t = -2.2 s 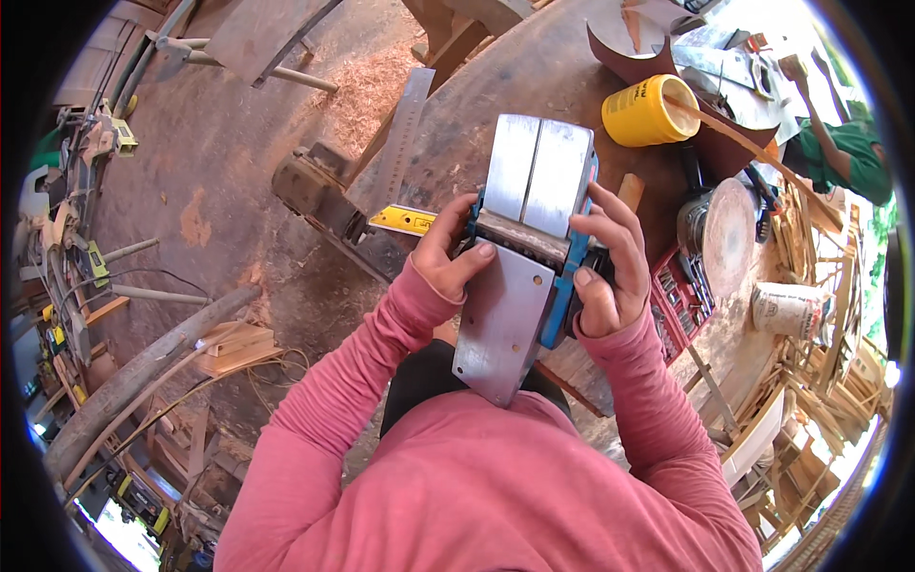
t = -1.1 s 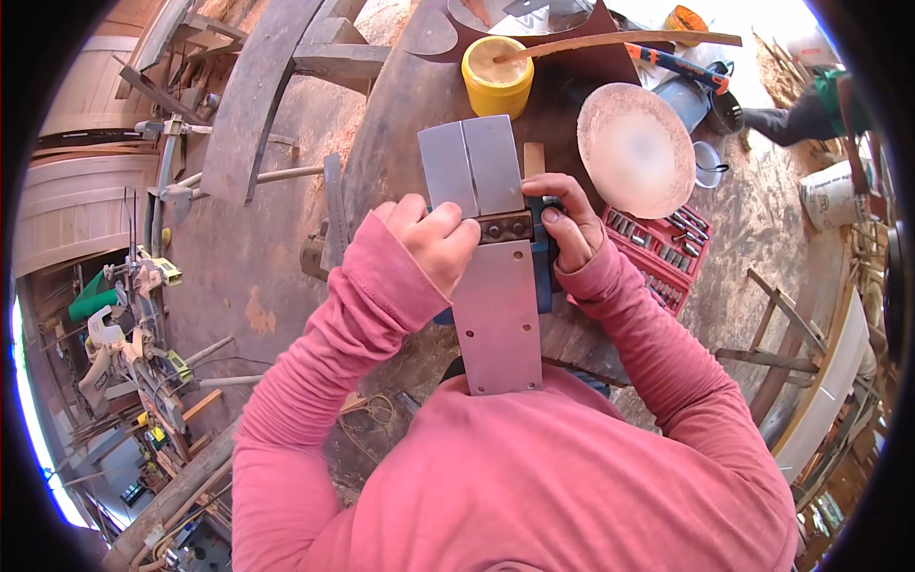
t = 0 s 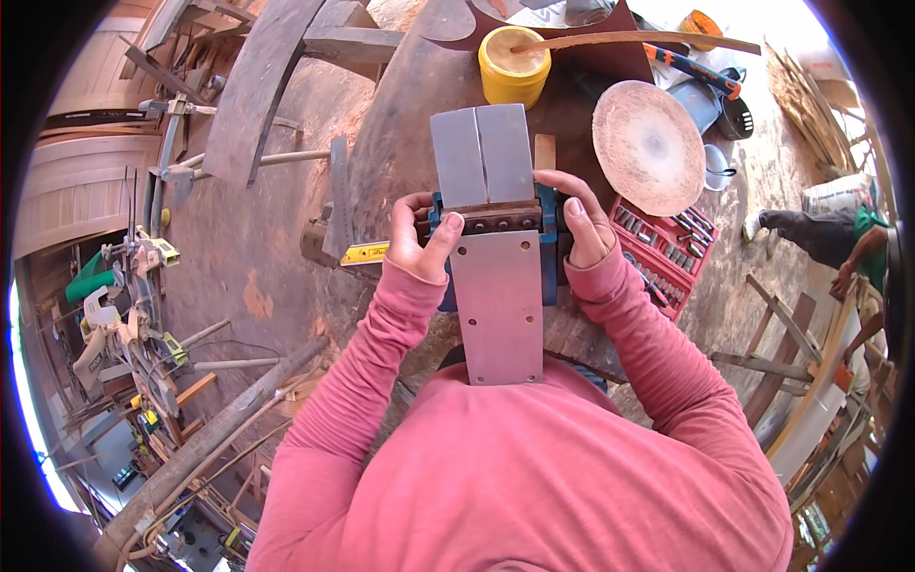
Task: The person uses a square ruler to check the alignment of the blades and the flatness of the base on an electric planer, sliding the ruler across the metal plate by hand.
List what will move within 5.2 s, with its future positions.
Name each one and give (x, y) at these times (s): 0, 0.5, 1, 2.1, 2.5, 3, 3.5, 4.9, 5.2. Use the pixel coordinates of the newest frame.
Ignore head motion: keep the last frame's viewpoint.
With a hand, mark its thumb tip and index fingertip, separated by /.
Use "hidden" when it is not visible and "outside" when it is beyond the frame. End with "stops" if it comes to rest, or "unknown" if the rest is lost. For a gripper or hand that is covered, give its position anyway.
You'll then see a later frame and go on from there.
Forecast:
blue electric planer: (495, 246) (500, 245) (502, 244) (504, 245) (502, 244) (499, 243) (498, 245) (495, 245) (469, 246)
left hand: (456, 217)/(432, 201) (458, 207)/(440, 197) (453, 213)/(441, 198) (462, 221)/(433, 195) (461, 210)/(440, 196) (460, 209)/(434, 196) (469, 225)/(469, 216) (390, 265)/(370, 224) (389, 261)/(374, 236)
right hand: (565, 209)/(536, 181) (572, 203)/(545, 175) (573, 211)/(547, 175) (571, 218)/(547, 173) (570, 215)/(546, 170) (565, 206)/(542, 170) (561, 201)/(539, 170) (562, 219)/(539, 177) (536, 220)/(513, 176)

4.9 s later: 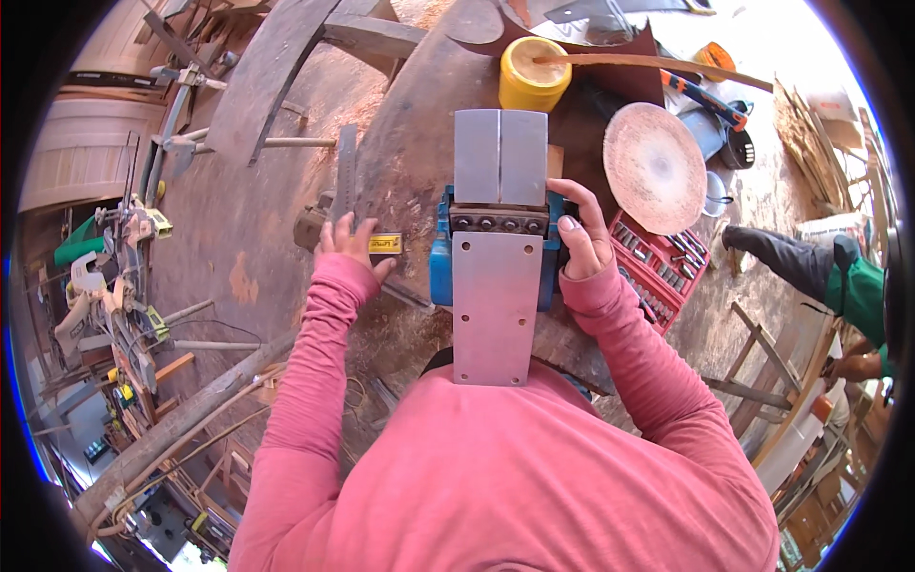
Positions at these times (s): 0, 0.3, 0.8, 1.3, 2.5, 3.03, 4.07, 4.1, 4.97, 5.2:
blue electric planer: (496, 247) (471, 246) (461, 234) stops
yellow-handled square ruler: (345, 197) (328, 210) (259, 271) (313, 244) (330, 256) (331, 257) stops
left hand: (385, 259)/(370, 217) (385, 256)/(373, 229) (339, 279)/(328, 258) (409, 276)/(384, 262) (419, 309)/(390, 299) (419, 313)/(390, 301) stops
right hand: (564, 229)/(546, 186) (539, 227)/(522, 182) (508, 203)/(496, 165) (505, 210)/(503, 201) (507, 209)/(492, 152) (507, 209)/(492, 152) (507, 202)/(493, 151) (508, 202)/(494, 151) (506, 194)/(495, 151) (506, 193)/(494, 150)

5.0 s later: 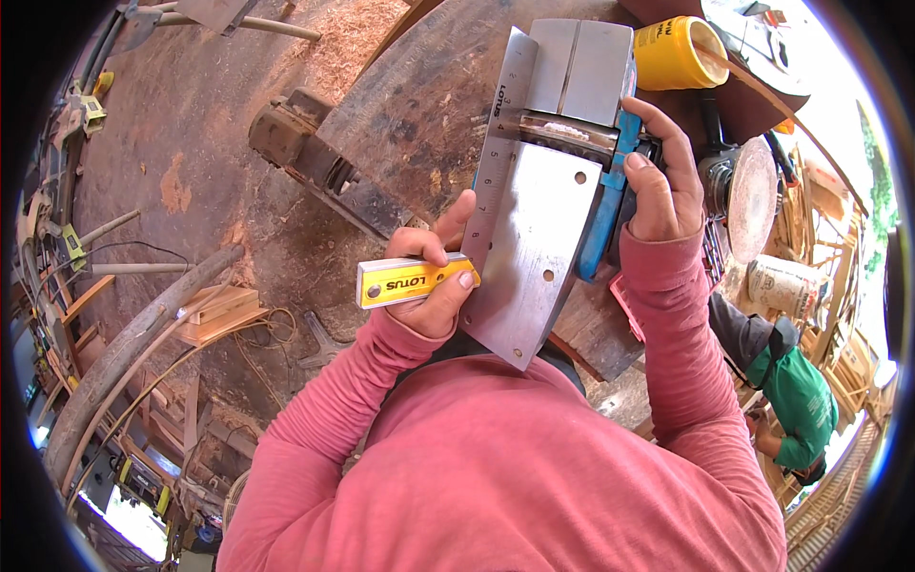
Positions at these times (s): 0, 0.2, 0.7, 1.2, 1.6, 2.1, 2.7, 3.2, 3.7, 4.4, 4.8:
yellow-handled square ruler: (489, 193) (489, 194) (490, 192) (496, 197) (502, 201) (554, 216) stops
right hand: (642, 167)/(632, 109) (643, 166)/(633, 107) (642, 163)/(631, 107) (631, 163)/(623, 119) (616, 178)/(629, 173) (615, 176)/(626, 170) (614, 173)/(626, 172) (612, 171)/(628, 174) (615, 172)/(618, 160) (621, 165)/(619, 152) (618, 164)/(615, 140)

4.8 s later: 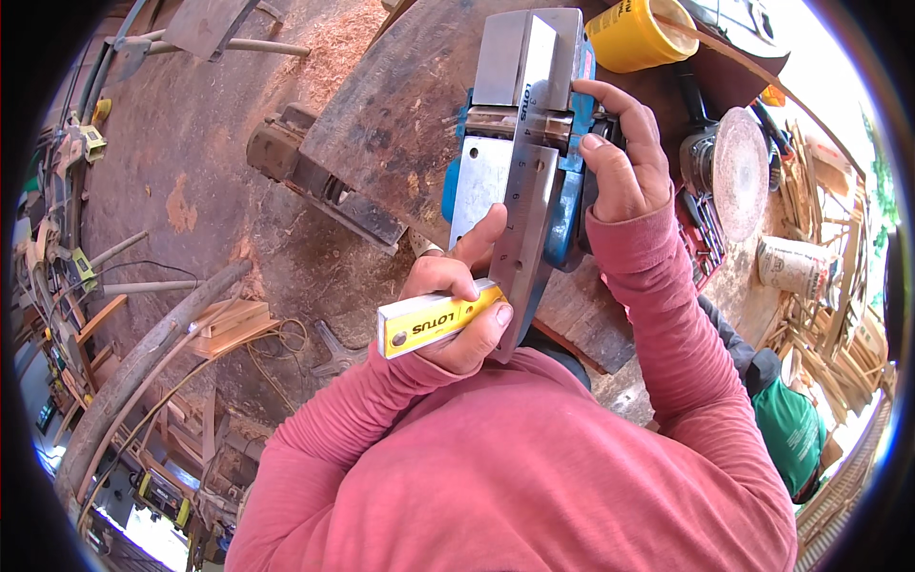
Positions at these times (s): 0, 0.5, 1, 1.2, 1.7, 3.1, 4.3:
yellow-handled square ruler: (519, 209) (519, 209) (518, 208) (517, 208) (514, 207) (390, 153) (435, 127)
right hand: (585, 147)/(578, 124) (585, 145)/(577, 117) (586, 143)/(578, 107) (587, 141)/(579, 107) (585, 144)/(576, 98) (587, 154)/(578, 101) (569, 135)/(584, 102)

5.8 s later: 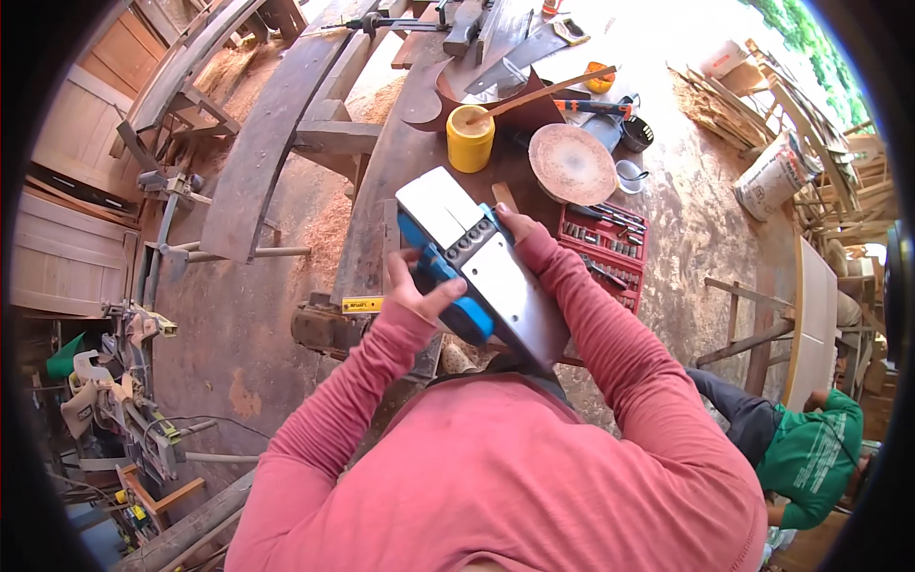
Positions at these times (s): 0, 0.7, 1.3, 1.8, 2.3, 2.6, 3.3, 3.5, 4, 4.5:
blue electric planer: (479, 266) (483, 316) (490, 312) (487, 311) (480, 312) stops
ratchet socket wrench: (606, 275) (606, 275) (597, 266) (488, 265) (483, 264) (481, 269) (475, 270) (474, 270) (471, 280) (467, 278)
left hand: (461, 285)/(417, 256) (451, 342)/(418, 315) (477, 330)/(462, 313) stops
right hand: (498, 214)/(489, 222) (475, 277)/(480, 285) (591, 279)/(598, 265) (484, 268)/(477, 270) (482, 271)/(492, 268) (478, 275)/(491, 268) (468, 275)/(475, 263) (474, 275)/(470, 265) (460, 279)/(472, 275) (463, 273)/(467, 272)

